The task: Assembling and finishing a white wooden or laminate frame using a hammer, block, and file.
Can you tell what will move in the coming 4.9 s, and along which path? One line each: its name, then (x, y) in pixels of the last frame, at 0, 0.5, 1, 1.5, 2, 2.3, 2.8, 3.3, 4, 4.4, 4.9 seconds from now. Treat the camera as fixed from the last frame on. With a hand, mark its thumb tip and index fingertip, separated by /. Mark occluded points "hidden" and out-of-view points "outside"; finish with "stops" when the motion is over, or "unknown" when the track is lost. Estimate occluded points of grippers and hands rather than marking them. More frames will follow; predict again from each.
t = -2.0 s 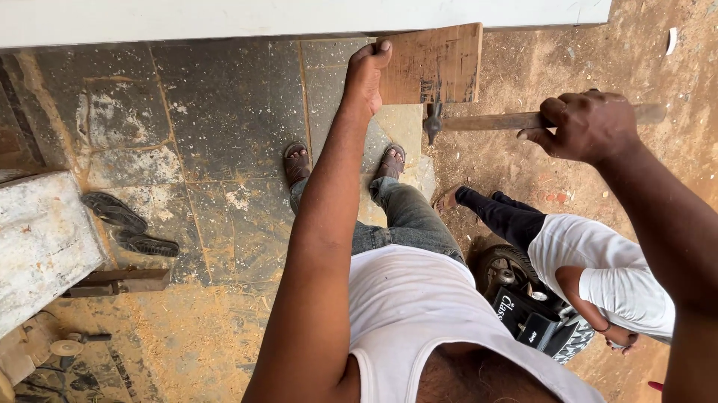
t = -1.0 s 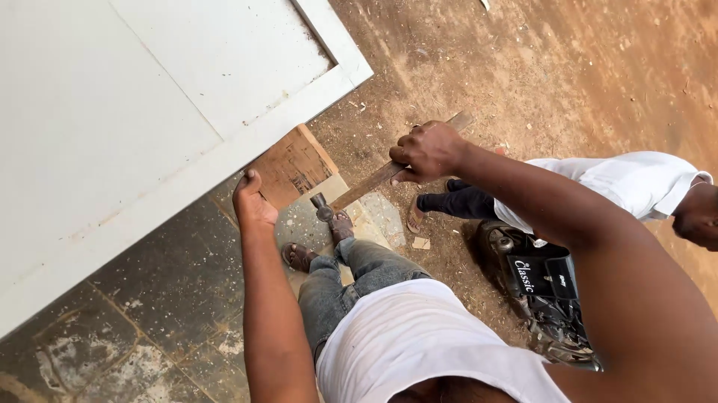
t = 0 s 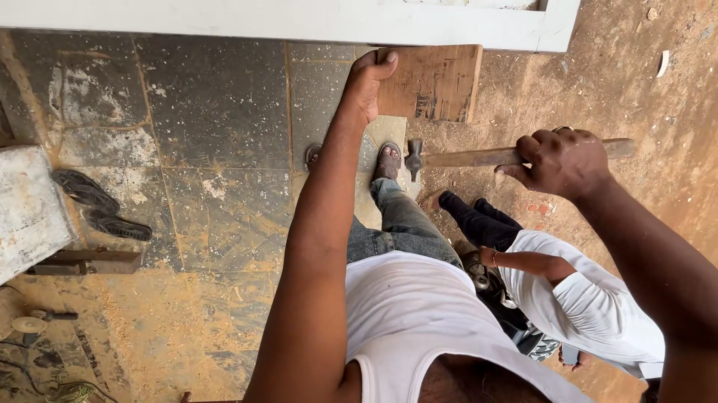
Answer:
wooden-handled hammer: (507, 156) (541, 140) (553, 146) (490, 237) (424, 342) outside (408, 316) (545, 220) (526, 163) (528, 166) (565, 153)
rectangular wooden block: (429, 83) (444, 84) (462, 91) (431, 67) (436, 112) (420, 107) (405, 123) (448, 91) (461, 81) (463, 82) (477, 83)
left hand: (398, 59)/(399, 55) (413, 62)/(415, 57) (433, 67)/(434, 59) (423, 53)/(427, 45) (441, 87)/(443, 87) (422, 81)/(425, 81) (393, 99)/(401, 95) (415, 69)/(419, 65) (431, 61)/(426, 50) (433, 59)/(429, 41) (449, 61)/(445, 44)
right hand: (502, 167)/(529, 151) (527, 166)/(553, 149) (548, 167)/(573, 148) (484, 255)/(488, 261) (426, 336)/(420, 334) outside (413, 317)/(398, 318) (532, 244)/(550, 250) (516, 172)/(543, 151) (516, 171)/(544, 153) (544, 164)/(574, 150)

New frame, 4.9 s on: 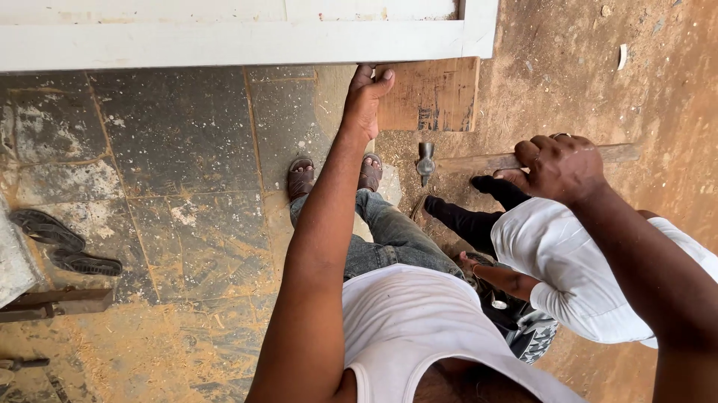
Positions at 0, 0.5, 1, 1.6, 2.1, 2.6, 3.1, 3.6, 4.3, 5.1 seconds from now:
wooden-handled hammer: (518, 160) (550, 146) (560, 149) (571, 162) (569, 192) (559, 148) (559, 150) (573, 187) (556, 172) (564, 160)
rectangular wooden block: (426, 95) (463, 91) (476, 92) (481, 98) (487, 95) (488, 92) (490, 90) (496, 92) (494, 91) (480, 93)
left hand: (394, 75)/(390, 58) (425, 75)/(420, 55) (438, 78)/(432, 59) (441, 80)/(435, 62) (447, 79)/(441, 62) (448, 77)/(444, 62) (451, 77)/(448, 64) (455, 79)/(451, 64) (455, 76)/(452, 63) (440, 73)/(439, 58)
right hand: (498, 173)/(527, 156) (528, 158)/(559, 146) (533, 168)/(562, 150) (544, 169)/(576, 162) (544, 205)/(568, 192) (530, 163)/(555, 147) (532, 171)/(561, 158) (546, 198)/(571, 186) (532, 179)/(559, 161) (535, 173)/(562, 157)

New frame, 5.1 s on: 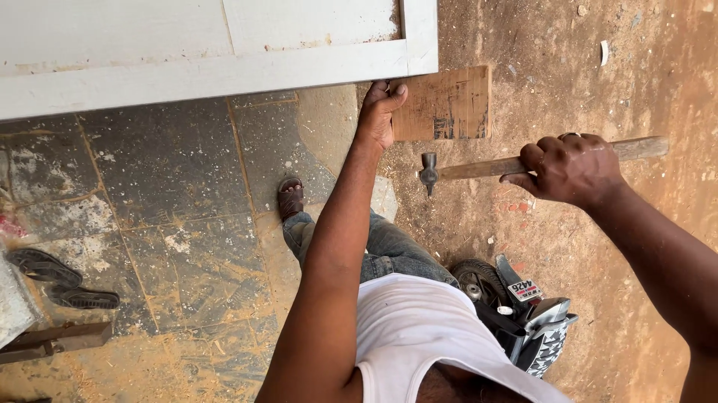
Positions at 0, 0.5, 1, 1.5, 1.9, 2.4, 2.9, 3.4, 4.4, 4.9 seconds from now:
wooden-handled hammer: (530, 163) (541, 164) (413, 136) outside outside outside outside stops
rectangular wooden block: (440, 104) (427, 105) (271, 188) (130, 230) (70, 98) outside stops
flat metal file: hidden hidden outside outside outside outside outside outside (31, 227) (240, 341)
left hand: (404, 87)/(404, 73) (392, 84)/(391, 69) (232, 189)/(234, 178) (86, 252)/(91, 243) outside/(1, 100) (11, 162)/(28, 160) (219, 302)/(227, 310) (63, 295)/(80, 299) outside outside
right hand: (505, 178)/(532, 160) (517, 174)/(547, 163) (431, 169)/(446, 141) outside unknown

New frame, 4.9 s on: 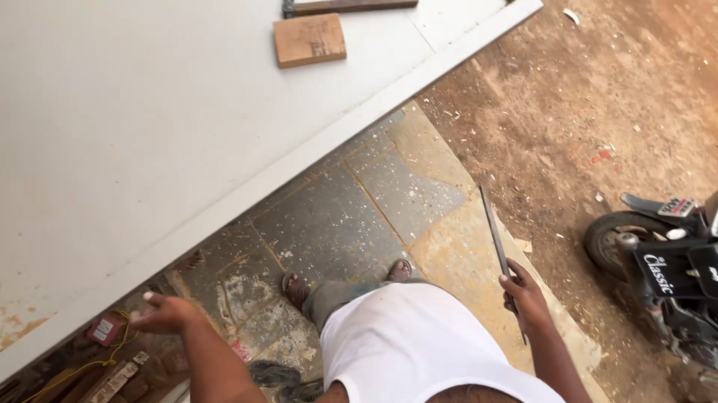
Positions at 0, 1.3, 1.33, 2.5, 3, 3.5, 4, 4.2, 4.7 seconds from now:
flat metal file: (500, 255) (582, 22) (581, 24) outside (333, 197) (199, 208) (161, 275) (178, 310) (177, 288)
left hand: (143, 294)/(135, 310) (520, 40)/(508, 10) (520, 39)/(509, 10) (488, 71)/(455, 71) (321, 189)/(321, 179) (194, 293)/(208, 287) (137, 284)/(147, 276) (138, 283)/(146, 278) (132, 286)/(146, 277)
right hand: (499, 280)/(504, 262) (616, 25)/(590, 35) (615, 25)/(589, 35) (584, 18)/(568, 4) (391, 196)/(365, 181) (251, 231)/(242, 211) (196, 327)/(184, 299) (209, 358)/(198, 333) (208, 338)/(198, 316)

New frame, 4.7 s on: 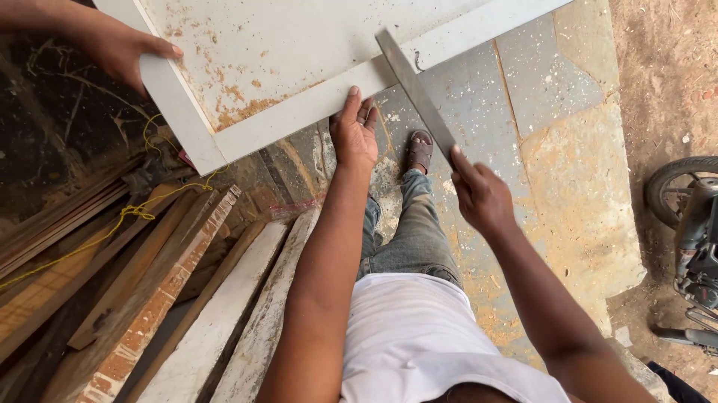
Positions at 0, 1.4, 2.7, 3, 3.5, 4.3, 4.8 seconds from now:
flat metal file: (423, 105) outside outside outside outside outside outside
left hand: (352, 92)/(351, 88) (411, 61)/(408, 62) (445, 49)/(433, 54) (441, 55)/(424, 60) (435, 62)/(422, 66) (437, 61)/(425, 65) (443, 58)/(429, 58)
right hand: (451, 174)/(452, 145) (498, 64)/(497, 36) (594, 3)/outside outside outside (621, 26)/outside (555, 50)/(559, 15)

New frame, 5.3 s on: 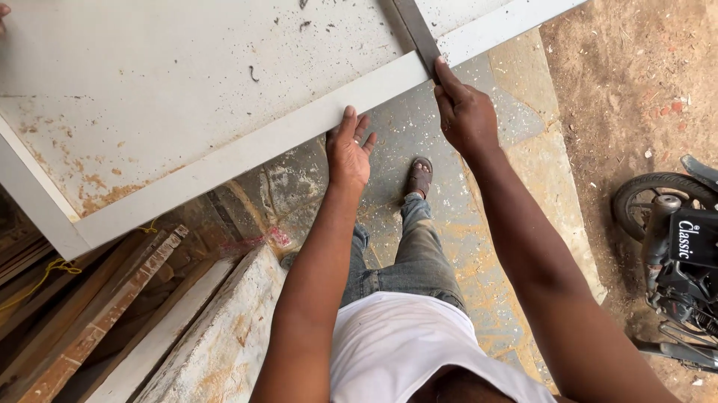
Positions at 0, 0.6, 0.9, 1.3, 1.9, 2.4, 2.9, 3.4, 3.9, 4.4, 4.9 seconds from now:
flat metal file: (418, 31) (442, 84) (465, 5) outside (521, 56) outside outside outside outside (671, 7) outside
left hand: (349, 105)/(347, 100) (365, 93)/(357, 92) (366, 98)/(357, 99) (409, 79)/(396, 79) (408, 74)/(393, 77) (469, 56)/(449, 58) (489, 32)/(464, 37) (511, 19)/(483, 30) (539, 6)/(510, 20) (545, 3)/(509, 19) (539, 5)/(503, 23)
right hand: (438, 87)/(439, 58) (475, 144)/(474, 118) (487, 62)/(485, 38) (510, 39)/(509, 16) (548, 123)/(547, 102) (570, 8)/outside outside (627, 19)/outside (664, 65)/(658, 44) (695, 60)/(690, 40) (676, 38)/(672, 13)

